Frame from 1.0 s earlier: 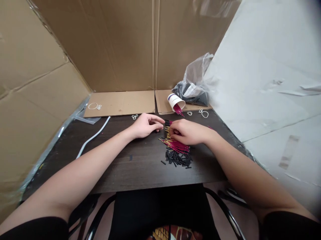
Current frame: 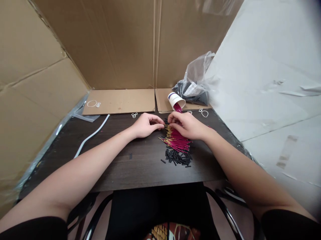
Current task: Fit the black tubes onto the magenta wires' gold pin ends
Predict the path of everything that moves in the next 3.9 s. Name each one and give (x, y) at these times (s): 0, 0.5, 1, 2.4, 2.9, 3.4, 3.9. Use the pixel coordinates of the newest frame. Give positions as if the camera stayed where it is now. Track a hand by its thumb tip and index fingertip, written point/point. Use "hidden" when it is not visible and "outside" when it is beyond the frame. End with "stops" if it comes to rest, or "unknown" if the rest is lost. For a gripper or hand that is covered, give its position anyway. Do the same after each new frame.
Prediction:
left hand: (164, 127)/(164, 126) (165, 127)/(165, 126) (166, 128)/(166, 128) (165, 126)/(165, 125) (162, 132)/(161, 131) (163, 139)/(162, 139) (163, 137)/(160, 138)
right hand: (171, 125)/(170, 124) (170, 125)/(170, 125) (168, 125)/(168, 126) (173, 124)/(173, 126) (174, 119)/(175, 121) (174, 124)/(178, 125) (171, 135)/(171, 136)

